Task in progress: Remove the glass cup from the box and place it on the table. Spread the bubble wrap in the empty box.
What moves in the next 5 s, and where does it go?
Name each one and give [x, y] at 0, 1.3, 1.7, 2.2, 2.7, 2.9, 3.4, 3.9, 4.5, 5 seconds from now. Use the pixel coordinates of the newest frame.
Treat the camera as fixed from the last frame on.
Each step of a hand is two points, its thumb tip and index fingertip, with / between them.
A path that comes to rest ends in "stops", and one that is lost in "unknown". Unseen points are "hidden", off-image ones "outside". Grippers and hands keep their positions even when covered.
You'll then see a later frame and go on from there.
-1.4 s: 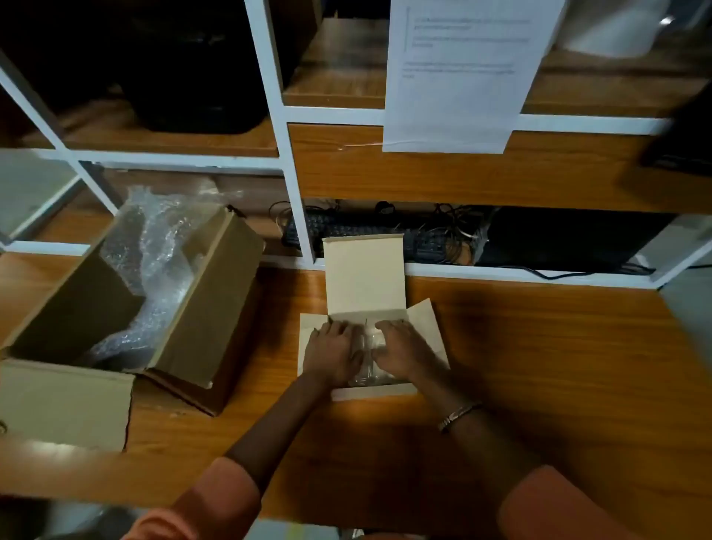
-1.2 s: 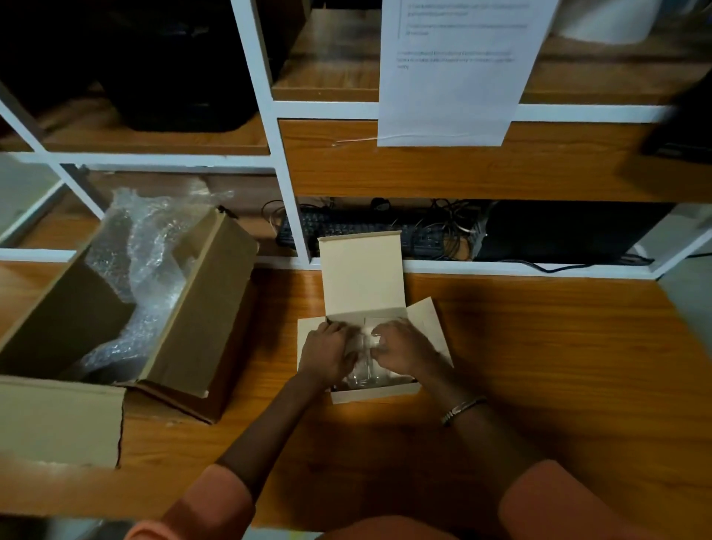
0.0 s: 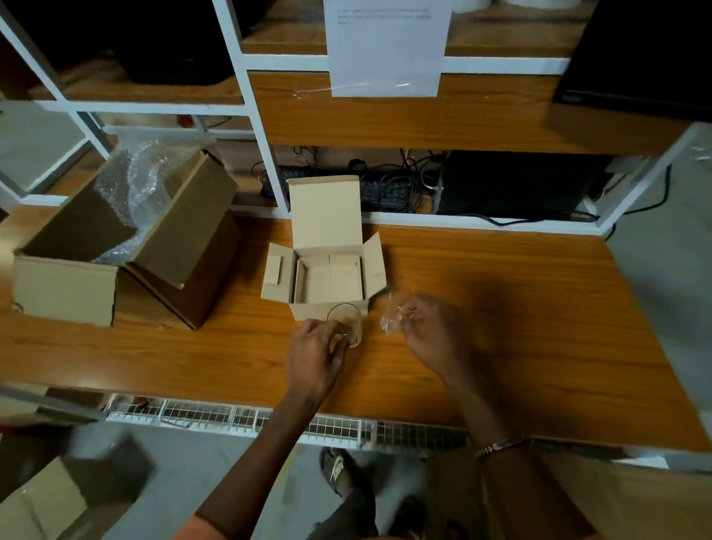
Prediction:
clear glass cup: [345, 324] hidden hidden hidden hidden hidden [375, 348] stops
clear glass cup: [397, 313] hidden hidden hidden hidden hidden [415, 352] stops
bubble wrap sheet: [136, 184] [136, 184] [136, 184] [123, 166] [219, 96] [283, 148] [332, 265] [330, 274] stops
left hand: [346, 341]/[348, 333] [213, 268]/[206, 247] [132, 229]/[108, 204] [132, 218]/[125, 212] [139, 128]/[199, 139] [229, 161]/[241, 163] [286, 263]/[255, 253] [316, 288]/[316, 246] [320, 292]/[322, 262] [310, 297]/[316, 253]
right hand: [404, 318]/[402, 313] [276, 269]/[272, 267] [148, 180]/[145, 182] [121, 133]/[134, 136] [253, 67]/[257, 71] [329, 124]/[335, 125] [370, 263]/[380, 254] [336, 286]/[324, 254] [338, 298]/[329, 277] [350, 287]/[326, 249]

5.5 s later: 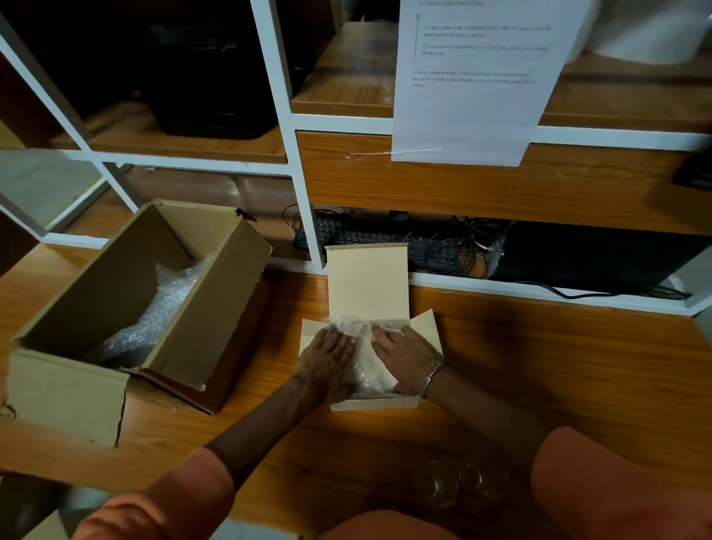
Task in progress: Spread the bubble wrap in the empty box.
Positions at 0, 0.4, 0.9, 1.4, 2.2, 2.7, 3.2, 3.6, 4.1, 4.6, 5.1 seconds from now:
bubble wrap sheet: [365, 360] [359, 355] [361, 359] [363, 357] [362, 370] [365, 373] [376, 373] stops
bubble wrap sheet: [156, 314] [156, 314] [156, 314] [156, 314] [156, 314] [156, 314] [156, 314] [156, 314] [141, 277] [326, 221] [332, 301]
left hand: [362, 383]/[355, 333] [349, 363]/[355, 325] [352, 384]/[346, 327] [346, 388]/[345, 331] [346, 391]/[340, 342] [335, 404]/[324, 349] [204, 309]/[198, 267] [74, 329]/[69, 313] [107, 278]/[85, 255] [273, 244]/[281, 237] [308, 262]/[306, 270]
right hand: [390, 382]/[372, 332] [384, 360]/[371, 351] [388, 374]/[368, 344] [399, 384]/[390, 352] [388, 385]/[388, 371] [363, 372]/[338, 341] [236, 276]/[224, 254] [147, 340]/[142, 310] [119, 235]/[150, 252] [355, 183]/[350, 188] [417, 273]/[432, 260]

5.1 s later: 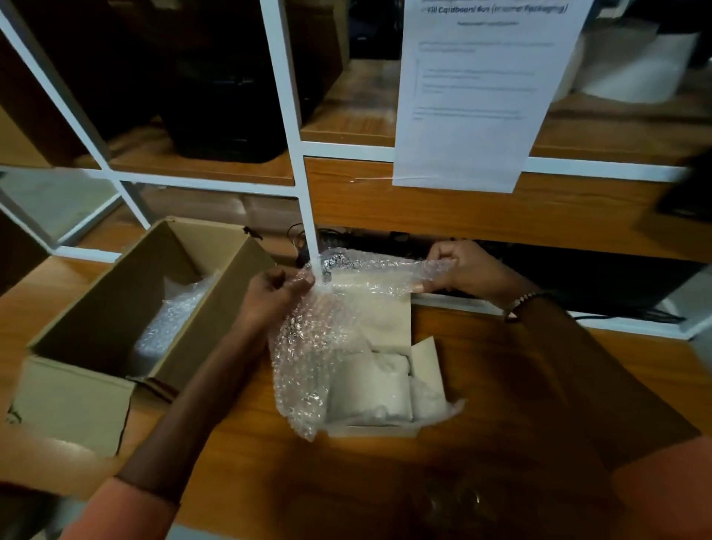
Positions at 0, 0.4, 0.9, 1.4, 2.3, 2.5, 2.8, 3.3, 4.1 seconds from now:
bubble wrap sheet: [334, 317] [343, 323] [371, 388] [374, 388] [372, 388] stops
left hand: [312, 278]/[310, 286] [338, 297]/[338, 287] [342, 350]/[359, 342] [357, 393]/[358, 373] [350, 399]/[363, 362] [351, 406]/[365, 352] [352, 406]/[360, 350] [344, 403]/[345, 379] [347, 414]/[343, 413]
right hand: [416, 291]/[430, 279] [458, 334]/[455, 316] [390, 383]/[384, 355] [407, 388]/[398, 373] [396, 400]/[385, 381] [396, 415]/[367, 371] [399, 412]/[372, 359] [393, 416]/[384, 390] [395, 415]/[379, 403]

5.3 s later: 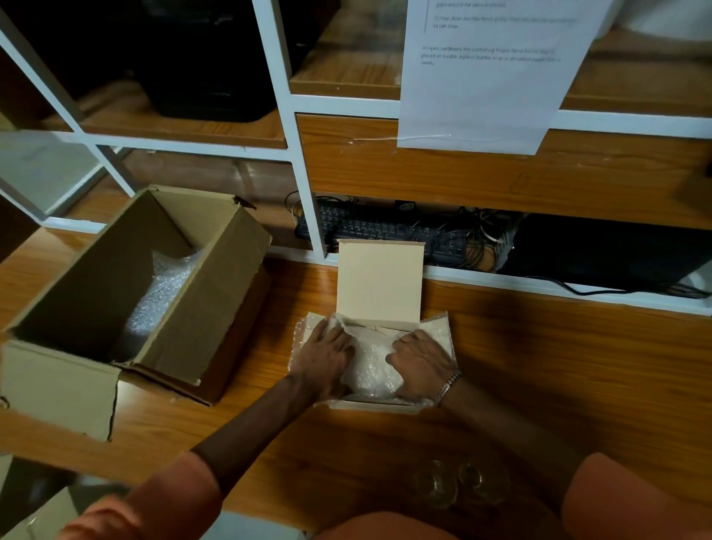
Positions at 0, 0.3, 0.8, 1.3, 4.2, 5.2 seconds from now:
bubble wrap sheet: [372, 360] [372, 364] [388, 365] [388, 365] hidden hidden
bubble wrap sheet: [158, 298] [158, 298] [158, 298] [166, 308] [377, 352] [379, 357]
left hand: [352, 390]/[352, 340] [329, 352]/[328, 332] [95, 324]/[82, 312] [82, 322]/[97, 316] [321, 332]/[314, 310] [357, 379]/[359, 337]
right hand: [392, 391]/[398, 366] [356, 341]/[354, 328] [161, 280]/[155, 268] [180, 276]/[178, 274] [489, 341]/[483, 337] [397, 387]/[380, 356]

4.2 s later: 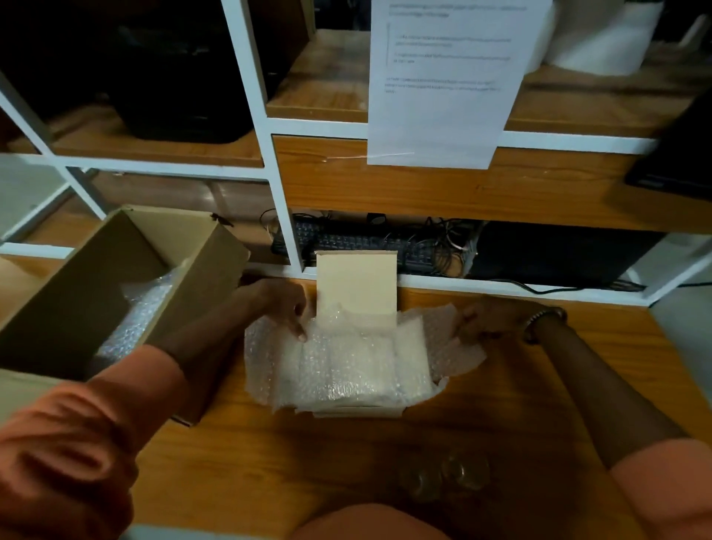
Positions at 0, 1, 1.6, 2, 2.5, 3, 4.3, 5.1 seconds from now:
bubble wrap sheet: [139, 317] [139, 317] [139, 317] [139, 317] [139, 317] [139, 317] [139, 317] [116, 335]
left hand: [303, 341]/[294, 321] [340, 385]/[340, 346] [343, 388]/[356, 336] [339, 387]/[361, 323] [344, 412]/[339, 388] [345, 417]/[333, 389] [64, 355]/[67, 348] [41, 361]/[56, 350]
right hand: [461, 339]/[455, 336] [379, 391]/[361, 362] [376, 396]/[358, 359] [378, 396]/[358, 357] [385, 388]/[379, 384] [387, 389]/[410, 395] [185, 301]/[182, 307] [140, 312]/[144, 309]

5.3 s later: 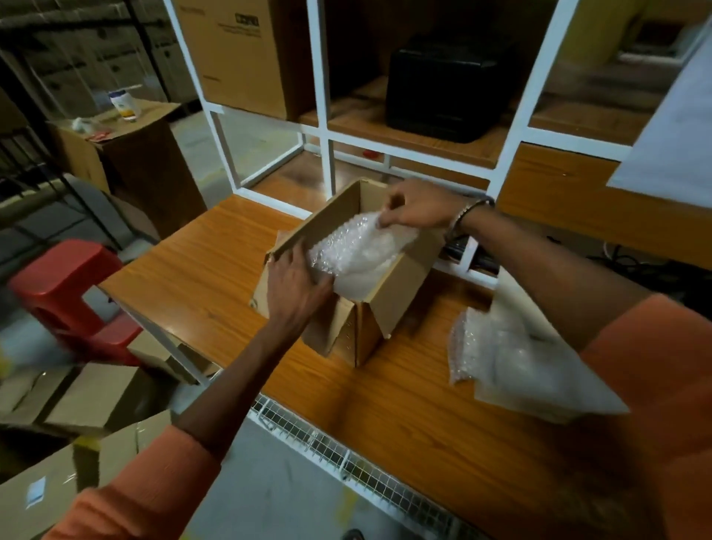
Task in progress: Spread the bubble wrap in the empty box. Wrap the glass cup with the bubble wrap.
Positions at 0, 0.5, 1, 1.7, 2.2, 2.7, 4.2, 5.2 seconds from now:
clear glass cup: [594, 504] [594, 504] [594, 504] [594, 504] [594, 504] [587, 499] [536, 356] hidden
bubble wrap sheet: [358, 249] [535, 304] [569, 383] [570, 443] [549, 409] [544, 421] [541, 364] [560, 371]
left hand: [333, 268]/[305, 240] [490, 276]/[491, 276] [565, 343]/[561, 351] [551, 469]/[539, 473] [481, 387]/[477, 396] [486, 403]/[485, 404] [568, 372]/[523, 318] [547, 309]/[557, 332]
right hand: [376, 225]/[385, 223] [568, 265]/[557, 275] [571, 410]/[567, 331] [650, 349]/[632, 362] [632, 361]/[651, 345] [603, 538]/[565, 467] [570, 313]/[550, 307] [572, 354]/[562, 325]

